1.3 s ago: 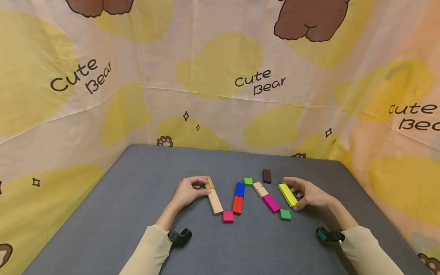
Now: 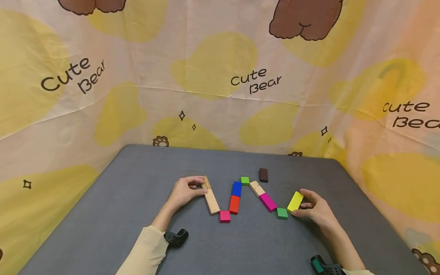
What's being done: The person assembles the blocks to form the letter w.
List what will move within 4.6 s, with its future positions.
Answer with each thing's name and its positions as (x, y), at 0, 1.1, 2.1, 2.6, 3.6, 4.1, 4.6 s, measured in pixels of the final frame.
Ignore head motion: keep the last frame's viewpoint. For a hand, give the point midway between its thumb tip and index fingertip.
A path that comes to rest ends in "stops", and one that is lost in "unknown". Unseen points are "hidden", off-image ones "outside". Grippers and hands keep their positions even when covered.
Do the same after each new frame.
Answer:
right hand: (294, 202) (291, 201) (290, 202) (291, 201) (268, 172) (262, 173) (263, 175)

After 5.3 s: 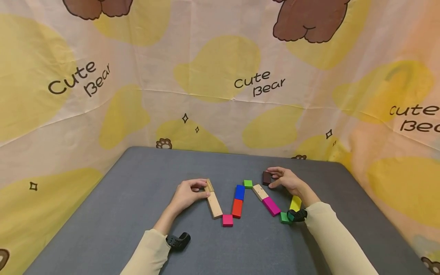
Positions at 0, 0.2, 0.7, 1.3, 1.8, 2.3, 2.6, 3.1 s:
dark brown block: (267, 178) (266, 178) (275, 173) (299, 181) (302, 185) (300, 187) stops
right hand: (266, 178) (266, 178) (275, 172) (299, 180) (302, 186) (298, 184) stops

